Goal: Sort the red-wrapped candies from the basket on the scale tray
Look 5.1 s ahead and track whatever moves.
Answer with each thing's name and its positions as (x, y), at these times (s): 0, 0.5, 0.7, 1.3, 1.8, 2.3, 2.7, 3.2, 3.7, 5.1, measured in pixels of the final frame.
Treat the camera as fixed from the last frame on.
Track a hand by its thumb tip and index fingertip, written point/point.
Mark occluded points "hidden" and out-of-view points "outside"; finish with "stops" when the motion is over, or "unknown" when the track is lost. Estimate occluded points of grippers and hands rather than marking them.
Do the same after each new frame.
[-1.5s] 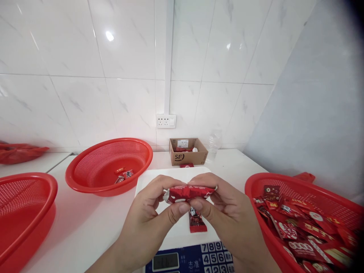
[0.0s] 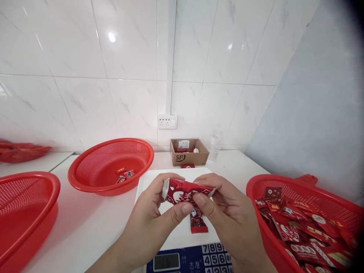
large red and white flower-print candy packet: (188, 193) (182, 199) (186, 199) (187, 198) (188, 198) (185, 195) (186, 199) (186, 200) (188, 199) (182, 190)
left hand: (189, 199)/(186, 185) (195, 208)/(189, 192) (194, 211)/(186, 186) (186, 197)/(199, 197) (194, 203)/(205, 201) (189, 200)/(201, 202) (189, 207)/(199, 203) (189, 205)/(204, 206) (191, 201)/(205, 205) (186, 194)/(185, 185)
right hand: (195, 189)/(192, 193) (187, 199)/(189, 208) (190, 192)/(190, 209) (187, 200)/(172, 198) (195, 197)/(173, 202) (190, 202)/(174, 202) (186, 209)/(172, 206) (186, 206)/(167, 203) (187, 206)/(181, 222) (189, 194)/(186, 196)

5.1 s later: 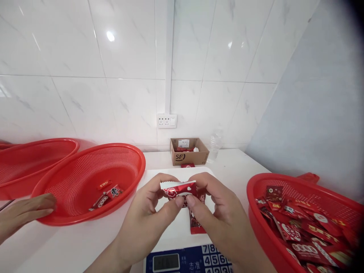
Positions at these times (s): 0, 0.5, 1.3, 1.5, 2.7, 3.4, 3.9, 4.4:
large red and white flower-print candy packet: (180, 190) (181, 188) (186, 190) (186, 192) (178, 194) (178, 203) (175, 194) (120, 163)
left hand: (185, 194)/(184, 185) (180, 190)/(179, 186) (182, 193)/(181, 189) (183, 195)/(182, 190) (182, 187)/(183, 196) (181, 199)/(184, 212) (177, 186)/(179, 209) (127, 160)/(124, 166)
right hand: (187, 194)/(185, 196) (187, 191)/(186, 182) (184, 193)/(185, 197) (185, 194)/(187, 199) (184, 190)/(183, 204) unknown

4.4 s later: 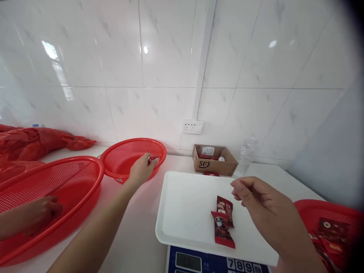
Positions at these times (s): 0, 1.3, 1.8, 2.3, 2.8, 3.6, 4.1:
small red candy with cartoon face: (223, 230) (224, 214) (224, 198) (219, 200) (200, 199) (195, 201) (211, 187)
dark red candy with white label: (225, 209) (242, 209) (246, 202) (259, 189) (244, 174) (215, 192) (243, 192)
left hand: (158, 158)/(155, 163) (238, 217)/(231, 199) (240, 207)/(234, 200) (238, 199)/(221, 170) (201, 177)/(198, 168) (192, 180)/(192, 160) (217, 193)/(214, 190)
right hand: (233, 181)/(234, 192) (279, 186)/(270, 192) (273, 183)/(263, 188) (238, 187)/(233, 199) (237, 172)/(226, 174) (200, 192)/(190, 194) (217, 184)/(212, 193)

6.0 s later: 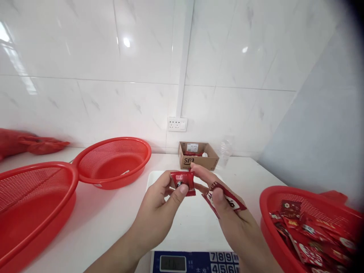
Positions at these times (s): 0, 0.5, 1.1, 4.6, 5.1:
small red candy with cartoon face: (183, 183) (189, 203) (124, 157) hidden hidden
dark red candy with white label: (225, 201) (207, 206) (129, 156) hidden hidden
left hand: (189, 183)/(193, 183) (224, 235)/(213, 204) (133, 158)/(130, 158) unknown
right hand: (211, 186)/(195, 170) (209, 199)/(208, 158) (240, 201)/(231, 153) (270, 235)/(265, 228) (291, 218)/(287, 210)

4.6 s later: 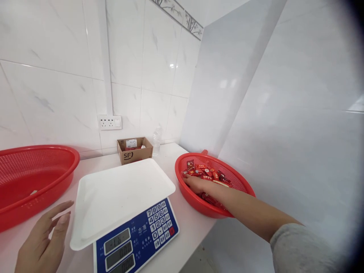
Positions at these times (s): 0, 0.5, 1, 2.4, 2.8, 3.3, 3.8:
handful of small red candies: hidden (192, 169) (178, 163) (126, 188) stops
red candy packet with white lettering and edges: hidden hidden (186, 171) (147, 186) (147, 186) (149, 187) (153, 188)
right hand: (182, 185)/(181, 183) (188, 171)/(187, 167) (177, 158)/(178, 156) (138, 178)/(134, 171) (141, 175)/(139, 170) (150, 186)/(142, 179) (151, 193)/(151, 188)

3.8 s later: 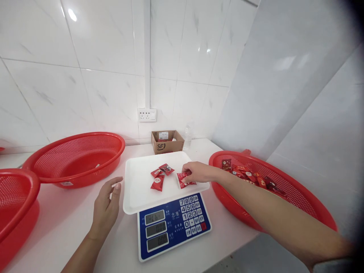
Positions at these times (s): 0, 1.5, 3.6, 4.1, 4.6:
red candy packet with white lettering and edges: (185, 179) (179, 187) (178, 188) (177, 190) (171, 184)
left hand: (119, 183)/(122, 178) (165, 189)/(163, 182) (181, 189)/(176, 182) (178, 192)/(175, 186) (174, 186)/(171, 182)
right hand: (183, 183)/(184, 179) (178, 187)/(175, 186) (184, 194)/(176, 191) (185, 198)/(182, 189) (209, 268)/(198, 247)

